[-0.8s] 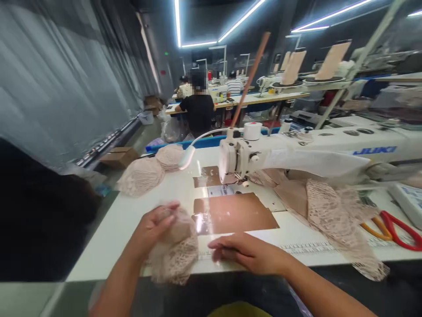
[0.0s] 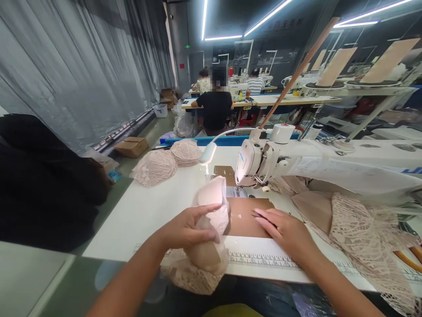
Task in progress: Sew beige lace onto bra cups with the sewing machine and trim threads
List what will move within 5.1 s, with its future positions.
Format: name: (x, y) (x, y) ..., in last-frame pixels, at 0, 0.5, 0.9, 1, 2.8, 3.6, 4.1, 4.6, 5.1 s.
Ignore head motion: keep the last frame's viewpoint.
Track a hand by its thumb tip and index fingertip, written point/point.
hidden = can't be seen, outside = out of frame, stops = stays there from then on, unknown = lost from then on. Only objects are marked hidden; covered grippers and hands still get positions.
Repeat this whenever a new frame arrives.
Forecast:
beige lace bra cup: (212, 203) (213, 212) (167, 199) stops
beige lace bra cup: (200, 262) (264, 282) hidden hidden (245, 260) (244, 264) (241, 246) (238, 268) (240, 255)
black thread snips: (265, 219) (300, 226) stops
left hand: (218, 236)/(222, 205) (223, 209)/(225, 203) (194, 221)/(192, 197) (210, 244)/(211, 208) (228, 234)/(221, 250) (216, 231)/(218, 258) (242, 271)/(240, 262) (235, 274)/(235, 237) (231, 251)/(235, 241)
right hand: (257, 217)/(252, 213) (264, 261)/(250, 253) unknown

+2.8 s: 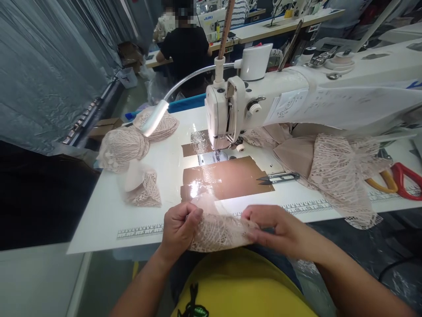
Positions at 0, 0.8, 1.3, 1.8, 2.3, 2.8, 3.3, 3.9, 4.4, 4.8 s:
beige lace bra cup: (218, 229) (215, 235) (213, 217) (208, 240) (213, 225) (214, 216) (213, 206) (199, 168) (200, 175) (199, 166)
left hand: (199, 208)/(195, 224) (182, 210)/(191, 233) (215, 239)/(213, 231) (208, 244)/(207, 208) (204, 223)/(209, 212) (210, 200)/(211, 208) (209, 185)/(206, 193) (225, 172)/(223, 178) (218, 169)/(221, 166) (217, 163)/(222, 161)
right hand: (247, 236)/(255, 238) (229, 213)/(232, 221) (237, 193)/(243, 203) (212, 237)/(215, 244) (212, 211)/(218, 218) (214, 198)/(216, 201) (220, 187)/(220, 192) (233, 165)/(226, 171) (230, 169)/(223, 171) (229, 164)/(222, 164)

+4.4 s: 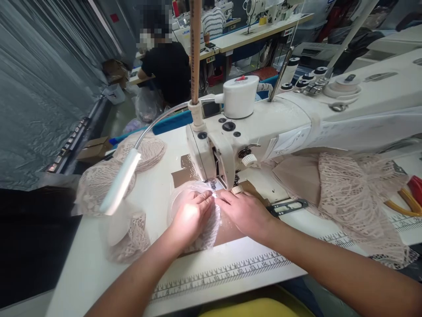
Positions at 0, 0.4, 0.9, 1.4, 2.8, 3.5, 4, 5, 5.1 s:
beige lace bra cup: (127, 234) (127, 234) (127, 234) (127, 234) (131, 235) (119, 241) stops
beige lace bra cup: (194, 214) (192, 202) (189, 201) (185, 198) (418, 246) outside (232, 303) (268, 272) (276, 262)
left hand: (214, 205)/(217, 199) (212, 197)/(217, 192) (208, 194)/(214, 190) (203, 200)/(204, 186) (161, 258)/(153, 231) outside/(225, 276) outside/(221, 264) (218, 248)/(218, 211) outside/(239, 310)
right hand: (228, 202)/(221, 204) (226, 196)/(218, 195) (229, 200)/(217, 195) (226, 200)/(215, 194) (311, 287)/(287, 264) (221, 307)/(229, 296) (230, 277)/(223, 252) (278, 242)/(277, 253) (285, 236)/(282, 244)

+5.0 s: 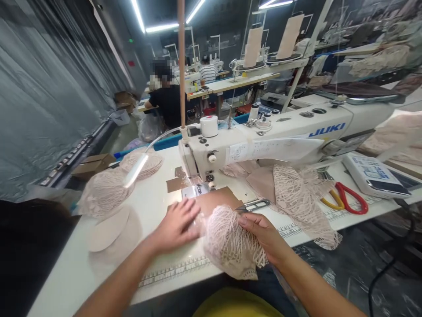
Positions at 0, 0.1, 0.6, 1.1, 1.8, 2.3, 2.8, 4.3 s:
beige lace bra cup: (232, 241) (237, 235) (221, 265) (223, 312) outside outside outside (206, 287)
left hand: (200, 235)/(202, 208) (196, 308)/(212, 279) (218, 268)/(217, 241) (172, 298)/(207, 276) outside outside outside (202, 267)/(202, 275)
right hand: (238, 218)/(240, 230) (242, 213)/(244, 224) (220, 250)/(223, 257) (230, 262)/(242, 269) (232, 302)/(243, 298) (237, 299)/(248, 296) outside (207, 256)/(212, 262)

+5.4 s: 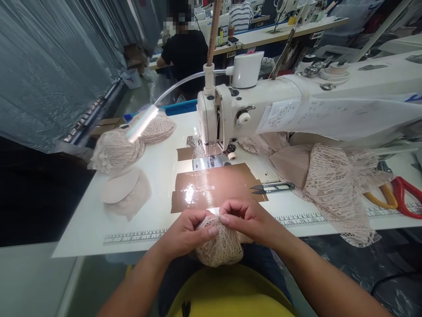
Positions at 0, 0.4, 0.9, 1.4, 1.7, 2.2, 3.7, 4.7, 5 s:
beige lace bra cup: (219, 241) (219, 240) (223, 235) (163, 183) (191, 175) (194, 186) (188, 168) (201, 199) (197, 192)
left hand: (218, 230)/(217, 235) (218, 219)/(209, 229) (219, 213)/(215, 224) (146, 166)/(146, 170) (206, 178)/(207, 183) (213, 178)/(216, 177) (195, 179)/(207, 173) (205, 184)/(214, 168) (197, 181)/(213, 167)
right hand: (220, 218)/(224, 224) (224, 209)/(219, 218) (221, 207)/(223, 215) (247, 184)/(238, 184) (234, 173)/(223, 176) (227, 182)/(218, 181) (225, 176)/(213, 172) (224, 177)/(217, 177) (223, 178)/(216, 178)

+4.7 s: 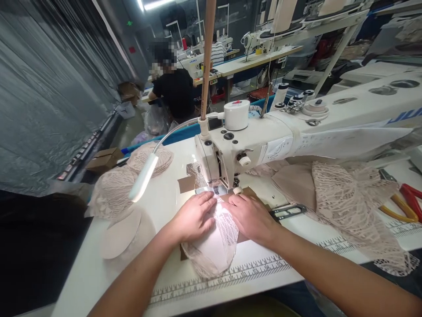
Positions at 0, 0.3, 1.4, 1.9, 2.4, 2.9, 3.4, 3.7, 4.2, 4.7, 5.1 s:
beige lace bra cup: (211, 238) (206, 230) (199, 220) (198, 222) (197, 222) (199, 223) (198, 222) (197, 213) (193, 202) (190, 197) (191, 201)
left hand: (213, 220)/(219, 199) (204, 217)/(218, 198) (216, 221)/(214, 228) (219, 228)/(223, 225) (221, 228)/(226, 224) (216, 218)/(222, 208) (207, 219)/(219, 204) (206, 211)/(218, 197) (210, 211)/(220, 202) (206, 199)/(217, 194) (204, 201)/(209, 192)
right hand: (231, 208)/(224, 207) (230, 209)/(223, 209) (243, 221)/(231, 222) (243, 232)/(229, 231) (241, 227)/(230, 228) (240, 224)/(232, 227) (237, 222)/(230, 223) (235, 214)/(228, 217) (230, 207)/(222, 206) (231, 203)/(220, 200) (230, 202)/(218, 199)

